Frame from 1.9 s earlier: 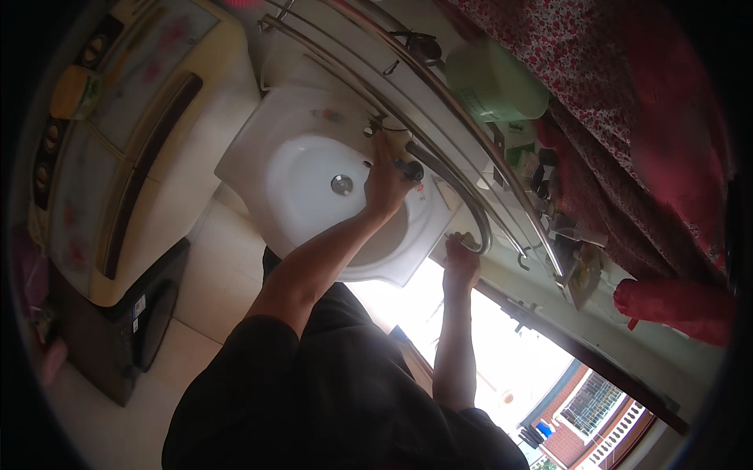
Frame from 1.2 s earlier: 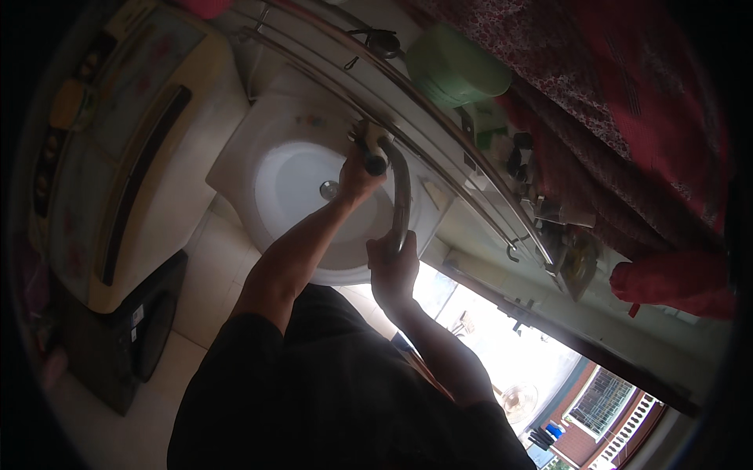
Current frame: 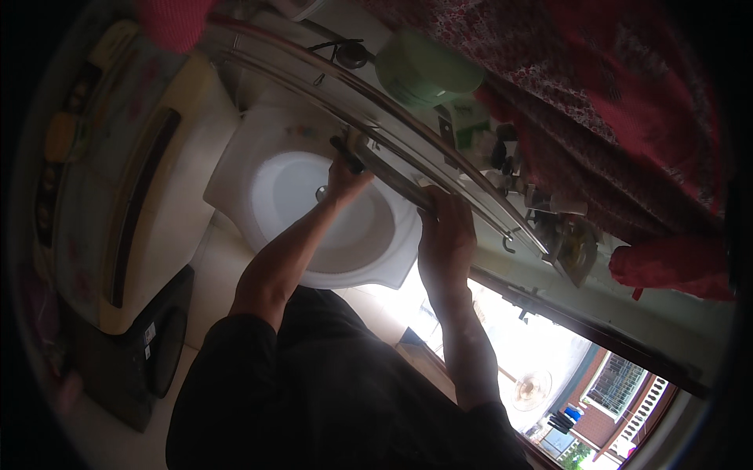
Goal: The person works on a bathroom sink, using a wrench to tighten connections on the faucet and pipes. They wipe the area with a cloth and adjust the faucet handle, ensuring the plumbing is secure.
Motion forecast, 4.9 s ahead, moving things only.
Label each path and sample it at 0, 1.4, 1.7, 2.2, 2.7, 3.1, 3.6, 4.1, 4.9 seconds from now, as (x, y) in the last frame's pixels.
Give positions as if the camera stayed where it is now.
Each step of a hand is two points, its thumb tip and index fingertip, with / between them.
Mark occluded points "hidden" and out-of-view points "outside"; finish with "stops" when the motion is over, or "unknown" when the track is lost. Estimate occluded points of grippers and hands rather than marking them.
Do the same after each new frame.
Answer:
curved metal faucet spout: (402, 186) (413, 197) (409, 193) (407, 191) (401, 196) (400, 197) (403, 202) (409, 212) (408, 199)
left hand: (375, 168)/(355, 138) (372, 159)/(363, 137) (372, 162)/(363, 142) (372, 165)/(363, 144) (371, 163)/(362, 150) (371, 162)/(359, 143) (375, 165)/(364, 143) (382, 167)/(371, 147) (375, 164)/(364, 145)
right hand: (428, 207)/(429, 193) (407, 247)/(410, 251) (397, 234)/(405, 247) (394, 237)/(401, 251) (385, 241)/(390, 253) (382, 230)/(392, 252) (387, 239)/(394, 261) (391, 249)/(391, 261) (387, 224)/(394, 237)

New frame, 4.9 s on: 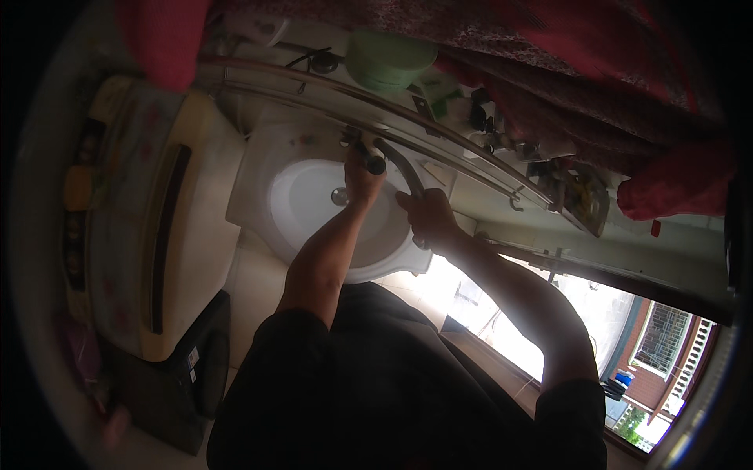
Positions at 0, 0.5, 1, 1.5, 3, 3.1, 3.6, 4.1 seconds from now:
curved metal faucet spout: (414, 182) (416, 198) (413, 186) (417, 184) (409, 194) (405, 194) (399, 181) (410, 170)
left hand: (380, 157)/(366, 141) (384, 154)/(370, 138) (379, 152)/(365, 137) (380, 152)/(368, 141) (365, 181)/(352, 153) (366, 183)/(358, 159) (383, 168)/(399, 166) (385, 177)/(396, 171)
right hand: (399, 209)/(408, 219) (410, 216)/(414, 228) (407, 205)/(413, 218) (408, 204)/(415, 219) (399, 233)/(406, 226) (399, 230)/(404, 225) (405, 194)/(404, 167) (412, 185)/(409, 175)

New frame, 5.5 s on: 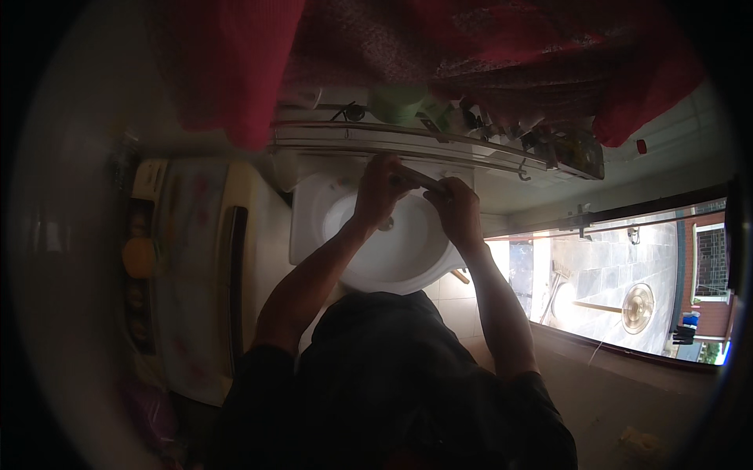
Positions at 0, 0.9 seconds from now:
curved metal faucet spout: (420, 180) (387, 166)
left hand: (418, 188)/(404, 168) (358, 173)/(352, 170)
right hand: (429, 197)/(439, 193) (410, 186)/(406, 173)

